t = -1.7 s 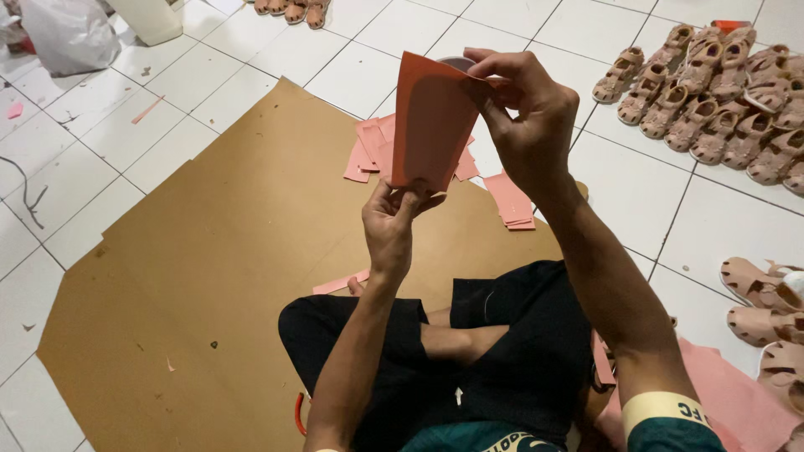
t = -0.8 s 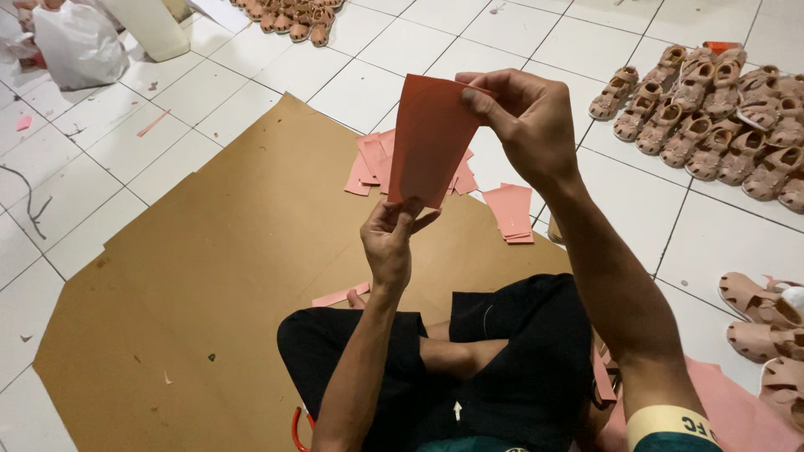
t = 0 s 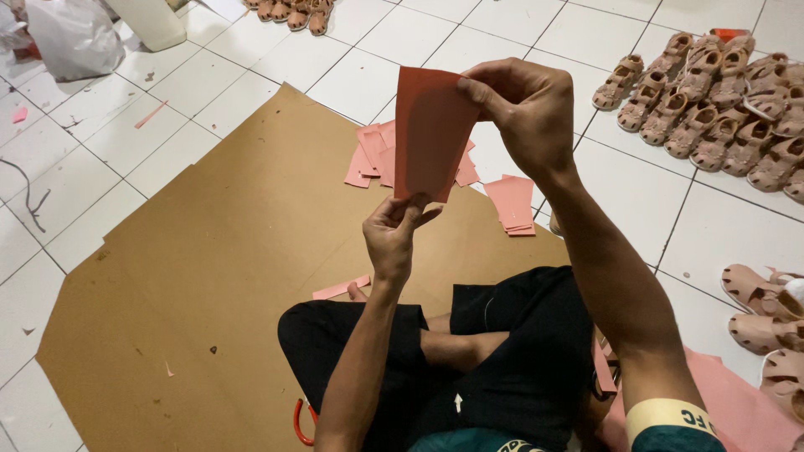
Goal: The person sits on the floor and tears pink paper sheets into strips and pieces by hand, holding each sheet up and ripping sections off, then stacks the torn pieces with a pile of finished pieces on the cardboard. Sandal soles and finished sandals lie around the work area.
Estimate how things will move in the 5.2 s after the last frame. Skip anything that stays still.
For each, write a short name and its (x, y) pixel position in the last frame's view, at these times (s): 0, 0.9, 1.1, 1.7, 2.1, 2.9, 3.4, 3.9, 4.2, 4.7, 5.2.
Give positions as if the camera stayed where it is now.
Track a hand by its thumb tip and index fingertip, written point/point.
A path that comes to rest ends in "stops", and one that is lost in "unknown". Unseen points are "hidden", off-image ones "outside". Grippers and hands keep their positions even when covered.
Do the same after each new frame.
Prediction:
pink sheet with insole stuck to it: (433, 133) (442, 144) (441, 142) (446, 236) (448, 240) (451, 249) (438, 234) (445, 239) (446, 235) (444, 245) (443, 247)
left hand: (418, 200)/(423, 192) (431, 206)/(433, 198) (434, 202)/(437, 191) (433, 276)/(405, 251) (453, 306)/(451, 271) (460, 303)/(451, 269) (443, 259)/(424, 237) (440, 282)/(437, 252) (440, 280)/(438, 256) (451, 269)/(440, 244) (442, 280)/(438, 248)
right hand: (465, 79)/(464, 76) (471, 92)/(473, 84) (471, 93)/(474, 86) (469, 218)/(480, 203) (414, 282)/(430, 248) (510, 212)/(495, 210) (455, 244)/(469, 232) (418, 278)/(432, 245) (425, 246)/(442, 215) (427, 249)/(440, 224) (425, 266)/(438, 235)

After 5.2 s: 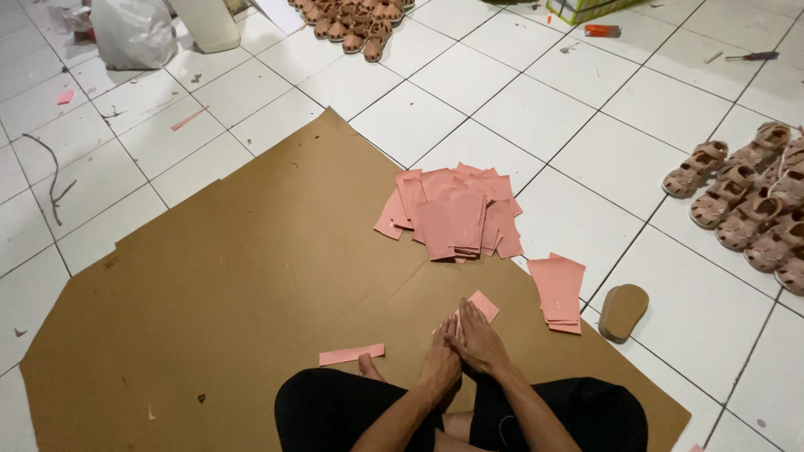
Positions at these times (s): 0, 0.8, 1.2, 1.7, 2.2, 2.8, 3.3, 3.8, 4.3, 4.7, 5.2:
pink sheet with insole stuck to it: (469, 315) (469, 315) (472, 321) (467, 324) (448, 319) (442, 317) (510, 288) (516, 223) (511, 236) (519, 239) (504, 271)
left hand: (462, 351)/(462, 315) (464, 352)/(463, 319) (467, 347)/(464, 318) (467, 343)/(462, 331) (461, 339)/(466, 332) (460, 342)/(460, 337) (466, 328)/(474, 315) (476, 304)/(481, 290) (458, 304)/(469, 283) (458, 300)/(467, 287) (457, 314)/(464, 309)
right hand: (446, 333)/(464, 299) (454, 323)/(467, 294) (484, 305)/(501, 289) (490, 307)/(494, 304) (494, 334)/(496, 325) (503, 350)/(504, 333) (513, 337)/(509, 326) (514, 300)/(517, 277) (514, 313)/(516, 289) (538, 296)/(529, 275) (540, 269)/(547, 249)

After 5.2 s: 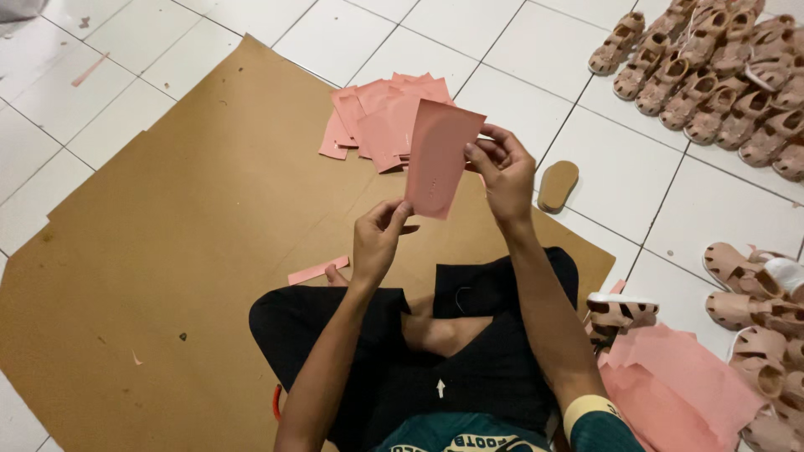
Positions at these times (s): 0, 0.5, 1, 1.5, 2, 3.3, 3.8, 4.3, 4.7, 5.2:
pink sheet with insole stuck to it: (441, 158) (436, 209) (438, 211) (431, 217) (422, 217) (424, 224) (427, 221) (429, 201) (436, 189) (436, 187)
left hand: (405, 207)/(412, 204) (436, 274)/(427, 238) (444, 275)/(430, 243) (422, 225)/(423, 203) (415, 247)/(413, 219) (424, 250)/(415, 224) (434, 247)/(427, 244) (412, 218)/(415, 218) (405, 217)/(414, 215) (413, 220)/(422, 218)
right hand: (472, 149)/(478, 131) (418, 244)/(435, 217) (414, 229)/(433, 194) (494, 201)/(479, 197) (403, 258)/(414, 225) (446, 186)/(451, 182) (461, 221)/(458, 217) (450, 226)/(445, 222) (454, 222)/(448, 222) (457, 219)/(454, 214)

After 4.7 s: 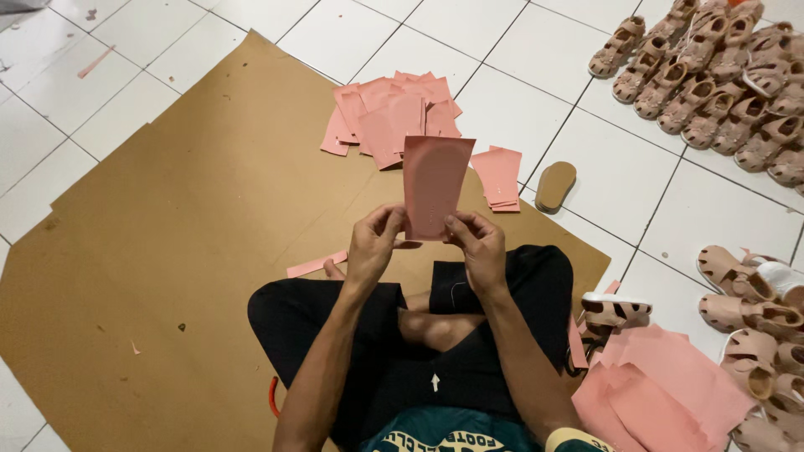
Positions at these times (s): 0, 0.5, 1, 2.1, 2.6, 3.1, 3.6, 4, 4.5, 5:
pink sheet with insole stuck to it: (435, 186) (434, 183) (425, 114) (423, 132) stops
pink tapered sheet: (499, 177) (499, 177) (499, 177) (496, 174) (475, 179) (449, 215) (436, 221) (453, 209) (413, 211) (429, 218)
tan and gray insole: (555, 186) (555, 186) (555, 186) (556, 187) (554, 182) (461, 216) (452, 221) (469, 212) (472, 202) (485, 206)
left hand: (403, 212)/(412, 211) (411, 215)/(420, 214) (332, 277)/(335, 269) (497, 200)/(491, 199) (457, 201)/(458, 194) (433, 246)/(434, 235) (409, 226)/(417, 230) (425, 244)/(418, 222) (408, 243)/(396, 244) (437, 257)/(430, 232)
right hand: (451, 219)/(446, 218) (455, 216)/(451, 211) (428, 166)/(447, 157) (535, 206)/(568, 198) (553, 195)/(549, 191) (464, 220)/(461, 214) (458, 224)/(460, 223) (474, 216)/(474, 211) (478, 206)/(464, 197) (487, 206)/(507, 196)

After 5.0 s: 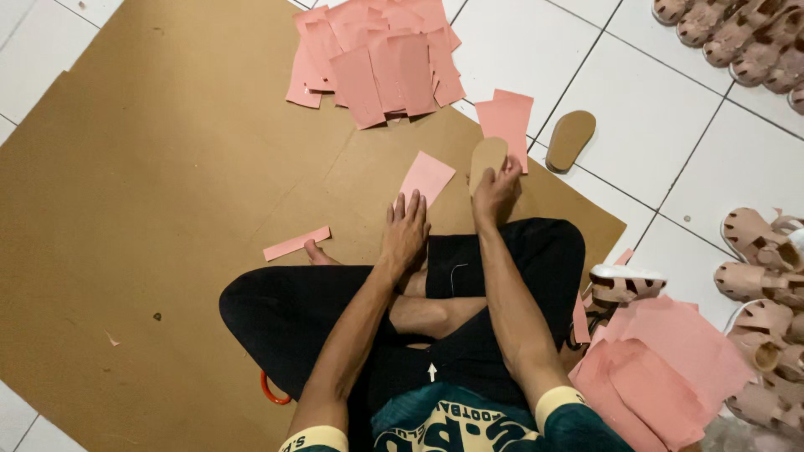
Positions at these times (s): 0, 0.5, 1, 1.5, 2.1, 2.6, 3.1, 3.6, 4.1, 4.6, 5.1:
pink tapered sheet: (422, 185) (420, 185) (419, 185) (424, 188) (419, 202) stops
tan and gray insole: (487, 169) (456, 140) (461, 167) (485, 168) (421, 215) (427, 238) (406, 240) (398, 253) (398, 278) (435, 259) (452, 263)
left hand: (432, 220)/(423, 192) (428, 222)/(428, 205) (431, 218)/(423, 205) (428, 202)/(420, 203) (410, 227)/(412, 209) (385, 219)/(390, 205) (379, 233)/(379, 210) (360, 222)/(374, 215) (385, 226)/(383, 214) (398, 223)/(394, 210) (382, 217)/(384, 223)
right hand: (489, 163)/(513, 149) (439, 144)/(452, 137) (433, 191)/(458, 153) (466, 170)/(489, 151) (446, 203)/(443, 189) (446, 221)/(443, 208) (428, 223)/(429, 210) (420, 235)/(419, 223) (417, 255)/(415, 240) (447, 237)/(447, 228) (461, 238)/(457, 235)

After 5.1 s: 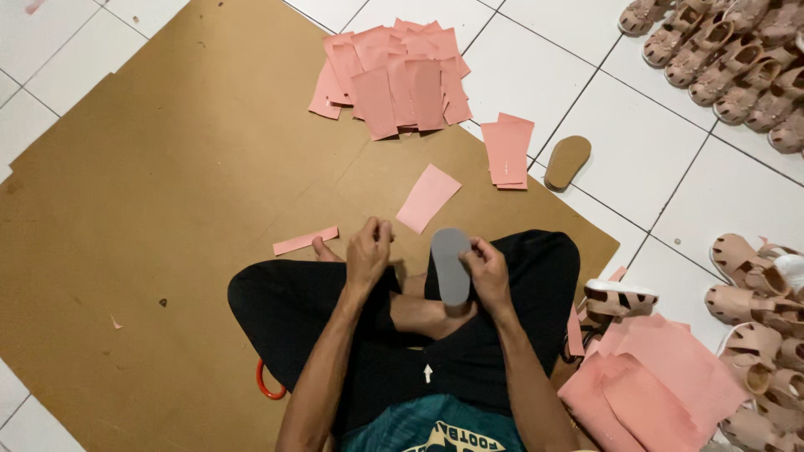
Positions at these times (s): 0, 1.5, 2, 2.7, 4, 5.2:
pink tapered sheet: (427, 198) (425, 191) (417, 194) (432, 199) (427, 183) (424, 183)
tan and gray insole: (452, 265) (481, 228) (442, 200) (470, 202) (470, 199) (430, 183)
left hand: (388, 222)/(390, 229) (401, 199)/(405, 175) (393, 217)/(361, 195) (411, 210)/(403, 198) (402, 184)/(402, 172) (408, 229)/(403, 197)
right hand: (461, 248)/(458, 245) (485, 212)/(470, 208) (441, 176)/(431, 174) (488, 185)/(478, 179) (492, 193)/(486, 189) (437, 173)/(450, 159)

